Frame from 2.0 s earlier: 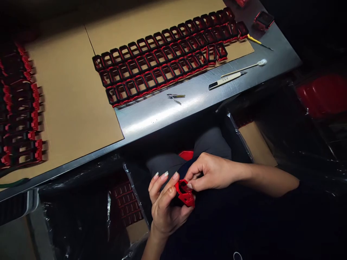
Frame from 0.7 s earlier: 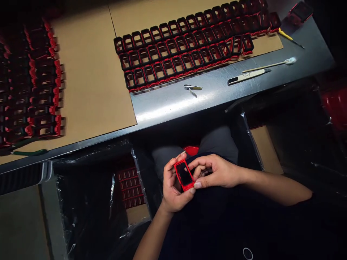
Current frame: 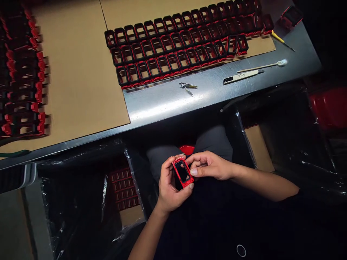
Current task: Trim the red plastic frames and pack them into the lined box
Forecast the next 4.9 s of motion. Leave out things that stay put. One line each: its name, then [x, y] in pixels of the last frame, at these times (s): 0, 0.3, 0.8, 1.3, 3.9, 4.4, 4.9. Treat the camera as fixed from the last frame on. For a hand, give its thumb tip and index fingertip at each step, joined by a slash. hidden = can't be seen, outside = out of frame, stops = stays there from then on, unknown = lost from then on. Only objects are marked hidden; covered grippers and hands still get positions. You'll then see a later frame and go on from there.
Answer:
red and black plastic frame: [183, 172] [183, 172] [185, 166] [186, 162] hidden hidden hidden
red and black plastic frame: [242, 45] [242, 45] [242, 45] [242, 45] [238, 47] [207, 116] [201, 155]
red and black plastic frame: [232, 46] [232, 46] [232, 46] [232, 46] [231, 46] [208, 108] [185, 174]
left hand: [192, 182]/[175, 158] [191, 182]/[174, 158] [191, 179]/[176, 156] [185, 177]/[174, 157] [164, 161]/[166, 155] [185, 147]/[182, 132] [197, 171]/[194, 165]
right hand: [191, 174]/[182, 170] [190, 177]/[182, 167] [192, 174]/[184, 161] [191, 171]/[184, 158] [230, 62]/[223, 48] [212, 123]/[208, 119] [195, 151]/[185, 145]

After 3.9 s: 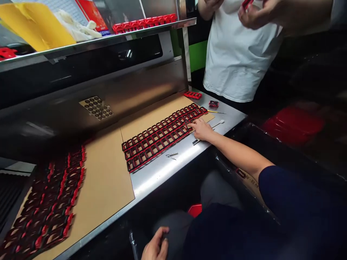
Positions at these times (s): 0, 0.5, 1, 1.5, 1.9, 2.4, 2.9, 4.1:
red and black plastic frame: [193, 126] [188, 173] [193, 209] [187, 219] [189, 221] [191, 223] [188, 216] [187, 228]
red and black plastic frame: [189, 128] [184, 170] [185, 237] [184, 248] [185, 245] [187, 245] [182, 236] [182, 242]
left hand: [171, 231]/[173, 224] [180, 206]/[179, 192] [197, 230]/[195, 224] [196, 236]/[195, 239] [197, 236]/[196, 242] [200, 239]/[199, 237] [189, 226]/[191, 218] [196, 240]/[179, 211]
right hand: [195, 131]/[188, 126] [196, 175]/[193, 173] [190, 207]/[182, 204] [187, 207]/[180, 204] [191, 214]/[190, 221] [191, 222]/[192, 221] [195, 224]/[193, 223] [195, 223]/[189, 224]

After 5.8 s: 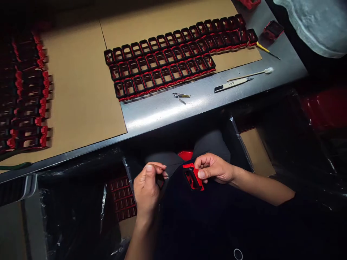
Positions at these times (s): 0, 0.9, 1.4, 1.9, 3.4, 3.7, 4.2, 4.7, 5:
red and black plastic frame: [193, 177] [186, 172] [180, 173] [178, 177] [189, 180] [187, 182] [190, 184] stops
red and black plastic frame: [159, 181] [173, 186] [172, 183] [170, 189] [178, 186] stops
metal nail clipper: [181, 96] [181, 96] [181, 96] [183, 96] [201, 169] [202, 186] [205, 184] [204, 184] [204, 186]
left hand: [153, 164]/[164, 172] [187, 185]/[179, 161] [186, 183]/[172, 160] [181, 184]/[168, 163] [198, 193]/[185, 165] [200, 203]/[181, 164] [202, 206]/[184, 165] [202, 206]/[184, 166] [202, 209]/[186, 167]
right hand: [197, 177]/[197, 174] [191, 179]/[188, 178] [194, 148]/[183, 149] [181, 99]/[183, 94] [205, 164]/[200, 168] [206, 191]/[200, 182] [203, 203]/[202, 193] [202, 203]/[201, 193] [202, 203]/[202, 196]

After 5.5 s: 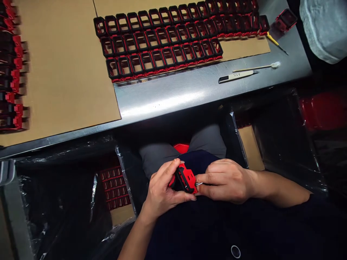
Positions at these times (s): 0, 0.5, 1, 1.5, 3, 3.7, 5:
red and black plastic frame: [187, 178] [164, 185] [176, 181] [180, 184] [181, 185] [177, 179] [180, 172]
red and black plastic frame: [173, 181] [157, 192] [166, 187] [169, 192] [169, 192] [170, 186] [173, 181]
metal nail clipper: [200, 184] [192, 88] [193, 81] stops
left hand: [197, 200]/[181, 158] [179, 200]/[156, 168] [185, 188]/[163, 169] [186, 188]/[170, 173] [189, 192]/[173, 170] [187, 193]/[169, 162] [190, 184]/[174, 156]
right hand: [203, 192]/[202, 192] [188, 90]/[194, 85] [185, 180]/[175, 175] [182, 182]/[178, 182] [189, 179]/[181, 182] [185, 175]/[186, 176] [184, 179]/[180, 172]

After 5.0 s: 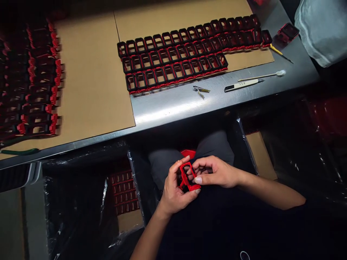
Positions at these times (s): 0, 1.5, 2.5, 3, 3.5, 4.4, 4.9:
red and black plastic frame: [189, 177] [190, 172] [167, 185] [135, 219] hidden hidden hidden
red and black plastic frame: [183, 185] [181, 181] [181, 176] hidden hidden [194, 174] [190, 172]
left hand: [199, 189]/[183, 161] [196, 186]/[179, 159] [171, 190]/[167, 178] [133, 214]/[130, 215] [142, 209]/[139, 210] [185, 163]/[191, 159] [192, 183]/[183, 159]
right hand: [194, 183]/[188, 177] [197, 181]/[187, 166] [177, 182]/[159, 170] [179, 163]/[176, 152] [178, 163]/[179, 155] [195, 178]/[192, 175] [194, 175]/[188, 170]

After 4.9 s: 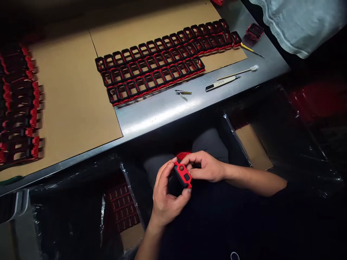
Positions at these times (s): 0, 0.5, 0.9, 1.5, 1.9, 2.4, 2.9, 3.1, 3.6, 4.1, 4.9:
left hand: [186, 185]/[173, 163] [184, 179]/[173, 158] [184, 179]/[177, 157] [185, 180]/[177, 157] [187, 179]/[181, 157] [186, 179]/[181, 162] [189, 178]/[182, 165] [188, 174]/[183, 167] [181, 179]/[180, 160] [188, 177]/[164, 155] [190, 179]/[166, 159]
right hand: [186, 176]/[180, 172] [193, 178]/[185, 172] [195, 177]/[187, 171] [192, 171]/[185, 168] [189, 171]/[186, 167] [189, 176]/[186, 174] [188, 178]/[184, 177] [188, 177]/[184, 176] [188, 177]/[184, 177] [191, 168]/[182, 171] [188, 171]/[184, 168]

